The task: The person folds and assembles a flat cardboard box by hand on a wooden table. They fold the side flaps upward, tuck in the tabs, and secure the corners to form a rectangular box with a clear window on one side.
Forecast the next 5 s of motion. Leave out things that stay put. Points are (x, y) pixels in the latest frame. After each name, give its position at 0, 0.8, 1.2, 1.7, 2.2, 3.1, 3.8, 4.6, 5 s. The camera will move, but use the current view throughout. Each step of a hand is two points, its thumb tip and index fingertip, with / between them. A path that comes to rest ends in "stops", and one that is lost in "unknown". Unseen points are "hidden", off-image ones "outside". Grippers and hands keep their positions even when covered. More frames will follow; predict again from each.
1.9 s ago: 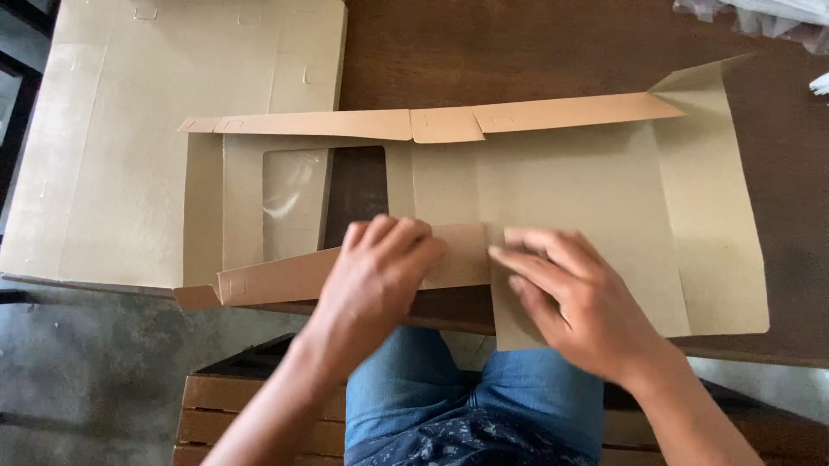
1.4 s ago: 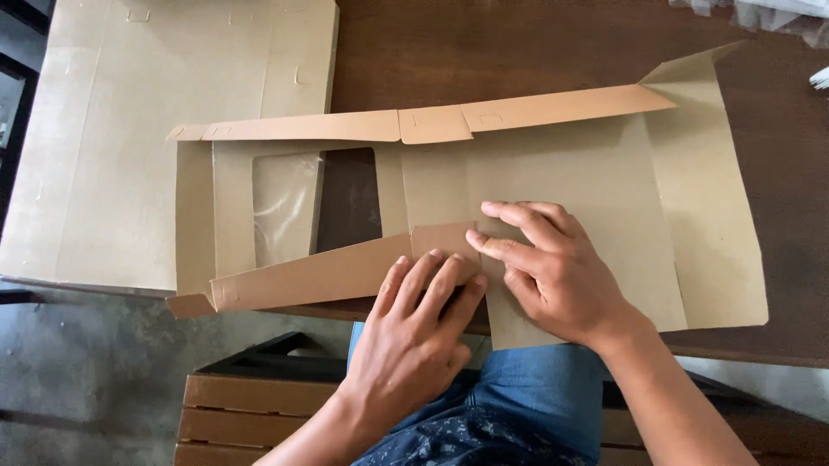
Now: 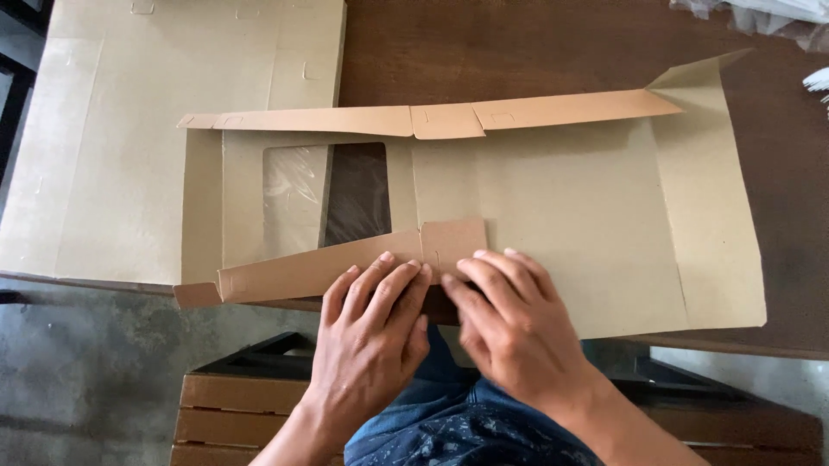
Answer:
left hand: (420, 314)/(428, 270) (509, 360)/(521, 292) (488, 327)/(517, 297) (482, 322)/(507, 289) (497, 320)/(501, 278) (486, 286)/(499, 281) (498, 269)/(478, 279) (498, 263)/(474, 273) (487, 259)/(524, 243)
right hand: (468, 308)/(447, 276) (582, 315)/(552, 273) (710, 320)/(696, 288) (677, 342)/(684, 293) (683, 309)/(658, 292) (670, 310)/(650, 294) (654, 287)/(686, 312) (654, 280)/(713, 217) (651, 265)/(627, 248)

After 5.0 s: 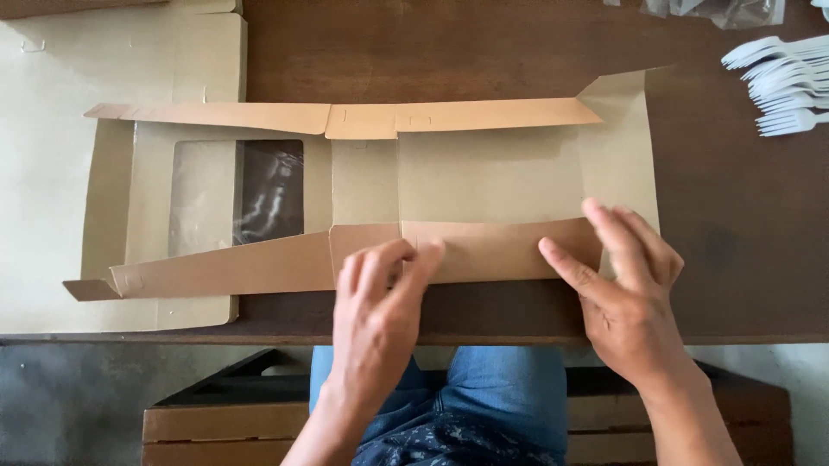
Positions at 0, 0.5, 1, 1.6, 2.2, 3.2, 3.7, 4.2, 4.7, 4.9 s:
left hand: (406, 267)/(438, 247) (440, 297)/(445, 257) (465, 313)/(462, 262) (468, 315)/(461, 261) (465, 314)/(461, 261) (421, 269)/(437, 259) (423, 275)/(435, 263) stops
right hand: (574, 257)/(547, 242) (543, 292)/(525, 245) (527, 318)/(508, 258) (519, 332)/(509, 259) (520, 336)/(509, 259) (520, 335)/(507, 259) (522, 330)/(506, 261) stops

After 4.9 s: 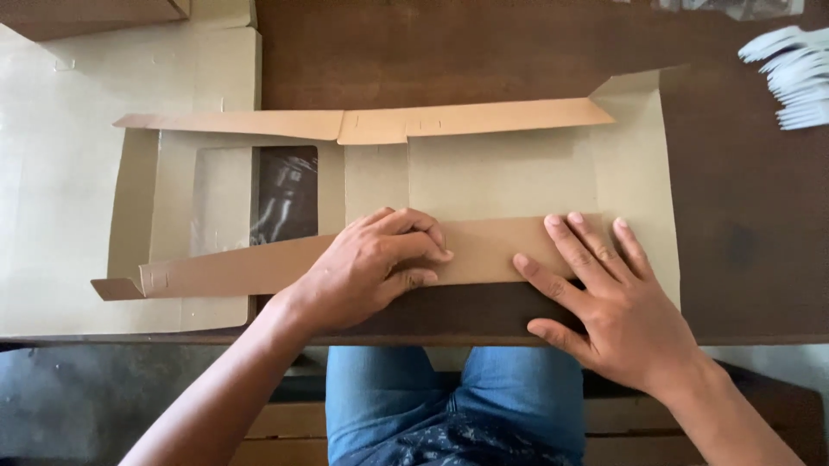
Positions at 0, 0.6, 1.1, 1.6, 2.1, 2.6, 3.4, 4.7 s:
left hand: (437, 276)/(445, 264) (440, 312)/(475, 268) (500, 323)/(515, 265) (514, 327)/(536, 273) (530, 331)/(548, 275) (544, 329)/(557, 276) (557, 347)/(584, 284) (506, 332)/(533, 283)
right hand: (533, 327)/(518, 258) (529, 330)/(515, 256) (543, 318)/(549, 268) (542, 323)/(552, 271) (541, 331)/(556, 275) (570, 317)/(570, 282) (595, 282)/(622, 267) (591, 282)/(613, 273)

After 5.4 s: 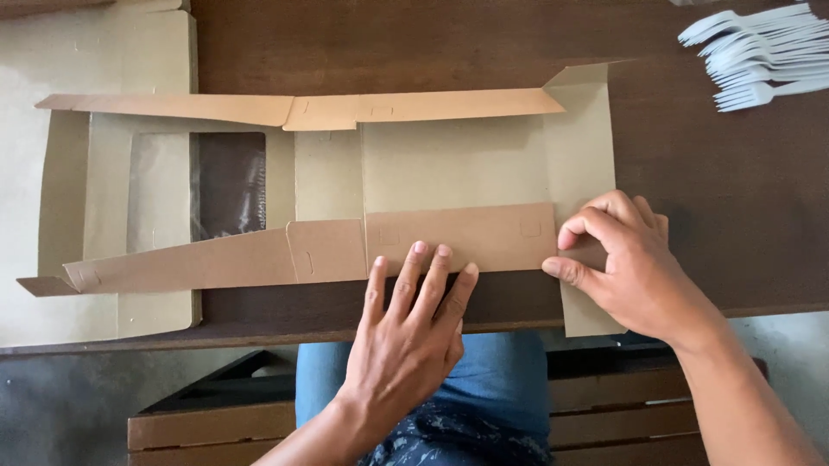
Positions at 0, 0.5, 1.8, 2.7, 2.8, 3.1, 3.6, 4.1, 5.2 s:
left hand: (453, 317)/(471, 270) (447, 312)/(451, 269) (403, 247)/(414, 242) (397, 241)/(410, 236) (395, 237)/(412, 238) (396, 237)/(409, 240) (400, 239)/(411, 239) (403, 242)/(414, 240) (396, 244)/(398, 241)
right hand: (549, 267)/(568, 254) (548, 267)/(566, 254) (442, 298)/(422, 271) (348, 323)/(341, 293) (350, 330)/(336, 293) (361, 330)/(348, 284) (415, 323)/(406, 278) (527, 311)/(509, 274) (409, 270)/(444, 270)

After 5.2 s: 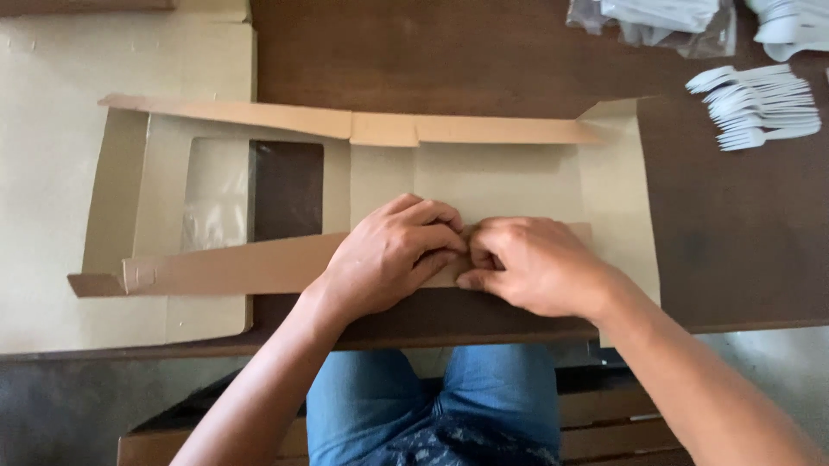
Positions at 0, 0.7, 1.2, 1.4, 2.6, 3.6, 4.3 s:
left hand: (453, 256)/(454, 253) (449, 256)/(456, 241) (441, 241)/(455, 242) (440, 239)/(457, 240) (436, 238)/(453, 241) (456, 245)/(458, 239) (454, 246)/(463, 237)
right hand: (460, 281)/(493, 282) (453, 280)/(486, 287) (441, 280)/(470, 290) (438, 282)/(469, 287) (422, 288)/(469, 293) (451, 326)/(459, 283) (581, 310)/(576, 282)

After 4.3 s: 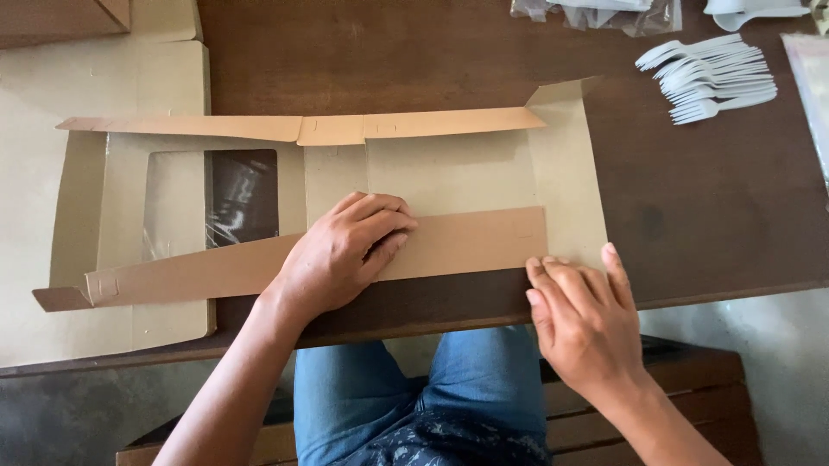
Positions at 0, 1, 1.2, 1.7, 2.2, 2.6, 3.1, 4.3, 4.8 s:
left hand: (402, 235)/(413, 227) (540, 319)/(557, 264) (531, 317)/(536, 256) (443, 337)/(450, 269) (377, 330)/(385, 275) (360, 274)/(381, 274) (354, 262)/(387, 248) (512, 324)/(530, 279) (564, 313)/(569, 266)
right hand: (535, 290)/(531, 263) (535, 234)/(558, 235) (536, 234)/(559, 235) (537, 236)/(560, 233) (539, 234)/(560, 233) (526, 249)/(523, 233) (382, 316)/(376, 276) (590, 295)/(565, 262) (656, 307)/(621, 271)

